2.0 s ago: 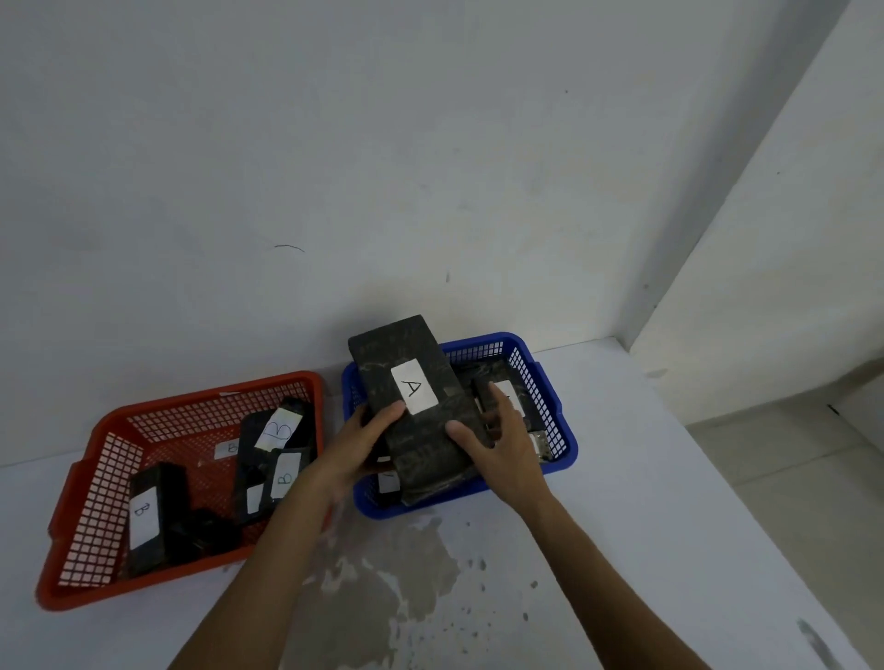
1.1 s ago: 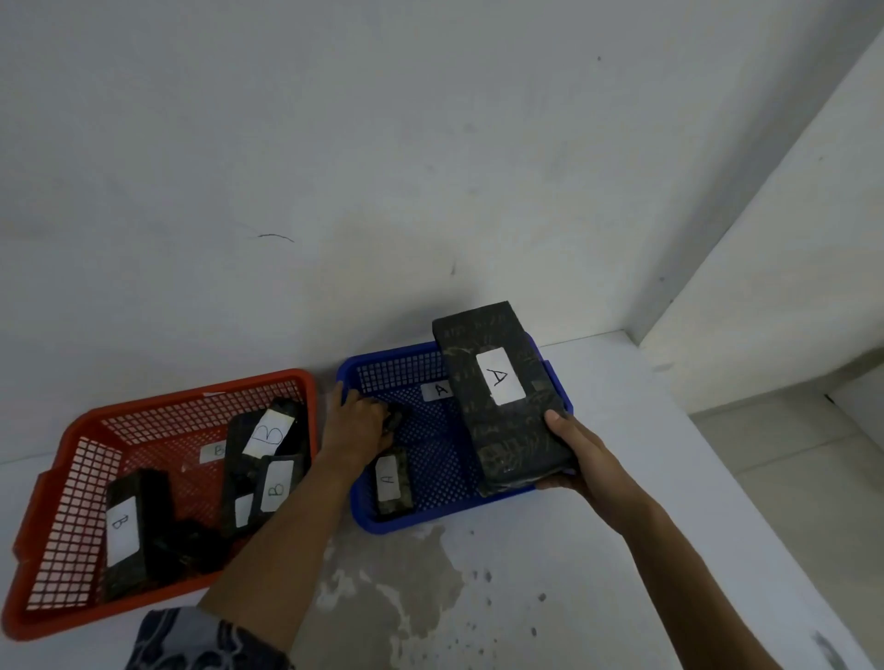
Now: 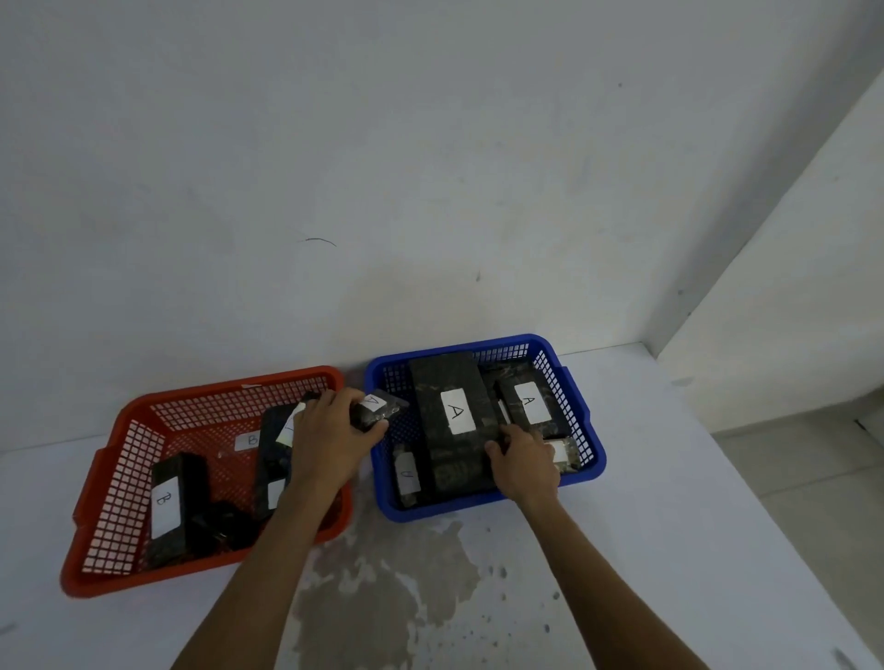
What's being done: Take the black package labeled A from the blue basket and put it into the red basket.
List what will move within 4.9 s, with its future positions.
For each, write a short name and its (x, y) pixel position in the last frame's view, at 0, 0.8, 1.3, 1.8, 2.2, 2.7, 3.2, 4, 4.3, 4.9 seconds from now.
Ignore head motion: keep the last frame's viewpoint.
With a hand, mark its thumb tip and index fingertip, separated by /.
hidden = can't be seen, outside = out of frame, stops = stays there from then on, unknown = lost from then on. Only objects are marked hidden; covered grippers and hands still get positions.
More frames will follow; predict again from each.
tiny black package labeled A: (377, 406) (401, 408) (402, 430) (399, 416) stops
small shiny package labeled A: (559, 453) (559, 453) (559, 453) (542, 459) (591, 419) (611, 423) (557, 443) (542, 455) stops
flat black package labeled A: (530, 402) (530, 402) (530, 402) (530, 402) (530, 402) (536, 405) (493, 340) (511, 374) stops
left hand: (385, 422)/(365, 401) (371, 420)/(367, 402) (414, 423)/(413, 407) (490, 464)/(478, 416) (515, 411)/(505, 382) (540, 390)/(519, 373) (476, 338)/(465, 336) (501, 377)/(484, 358) (479, 376)/(474, 371) (229, 483)/(224, 472)
right hand: (490, 438)/(501, 428) (403, 398)/(398, 378) (467, 396)/(464, 381) (547, 467)/(561, 433) (610, 426)/(626, 428) (632, 424)/(634, 435) (583, 419)/(577, 420) (553, 438)/(555, 427) (554, 427)/(554, 414) (324, 482)/(331, 456)

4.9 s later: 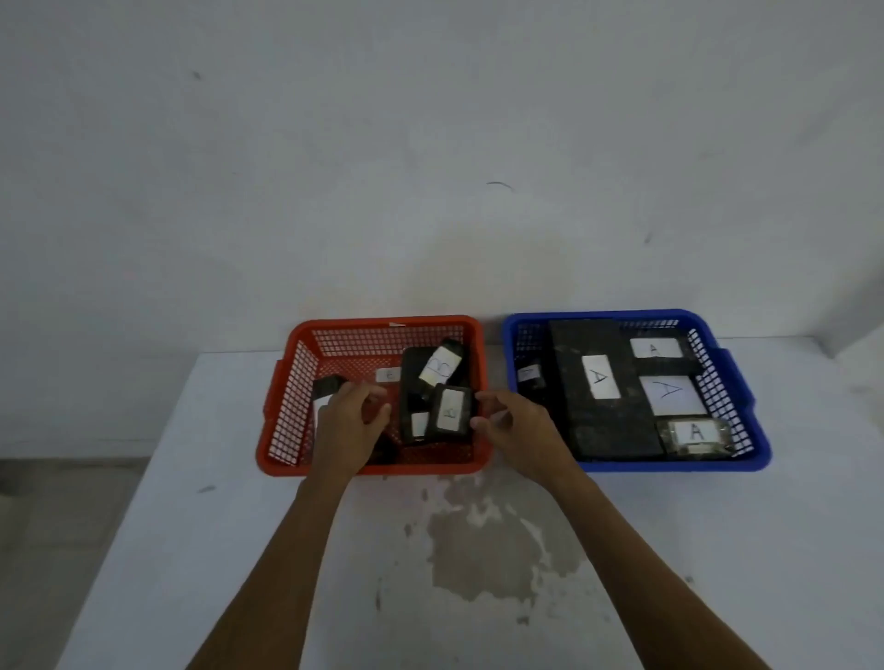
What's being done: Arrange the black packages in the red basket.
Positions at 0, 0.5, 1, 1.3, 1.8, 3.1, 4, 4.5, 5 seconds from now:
long black box labeled B: (326, 398) (333, 413) (326, 412) (318, 413) (309, 411) (293, 416) stops
short black box labeled B: (450, 410) (451, 410) (449, 409) (418, 401) (367, 404) (351, 438) stops
tiny black package labeled B: (383, 448) (383, 448) (383, 448) (383, 448) (383, 448) (297, 388) (357, 385) (365, 397) (365, 394)
left hand: (388, 405)/(384, 396) (350, 427)/(322, 387) (339, 426)/(313, 388) (330, 427)/(272, 374) (324, 407)/(301, 373) (276, 381)/(275, 372) (335, 377)/(337, 382) (352, 390)/(344, 385) (392, 407)/(388, 411)
right hand: (475, 420)/(479, 398) (431, 432)/(458, 381) (432, 434)/(461, 378) (400, 429)/(434, 378) (353, 429)/(380, 376) (356, 431)/(370, 412) (367, 384)/(367, 389) (441, 439)/(446, 397) (433, 453)/(437, 410)

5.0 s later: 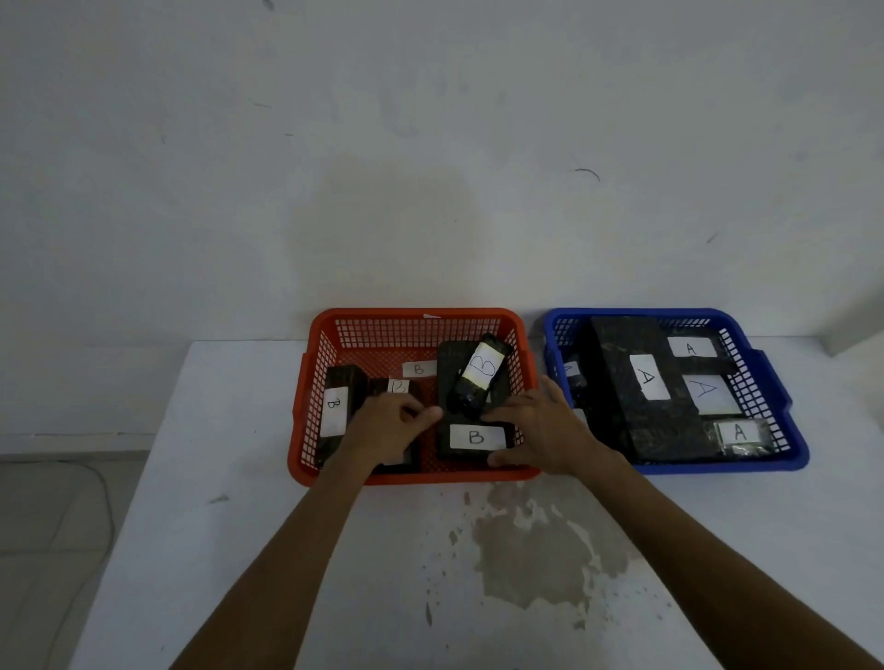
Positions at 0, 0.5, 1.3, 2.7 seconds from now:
slim black package labeled B: (475, 438) (369, 376) (396, 356) (402, 362)
rounded black package with blue B label: (482, 367) (478, 371) (482, 382) (477, 458)
left hand: (439, 409)/(427, 412) (346, 370)/(340, 360) (372, 346)/(364, 349) (442, 440)/(445, 432)
right hand: (486, 457)/(481, 411) (478, 381)/(473, 332) (495, 378)/(497, 358) (498, 445)/(502, 428)

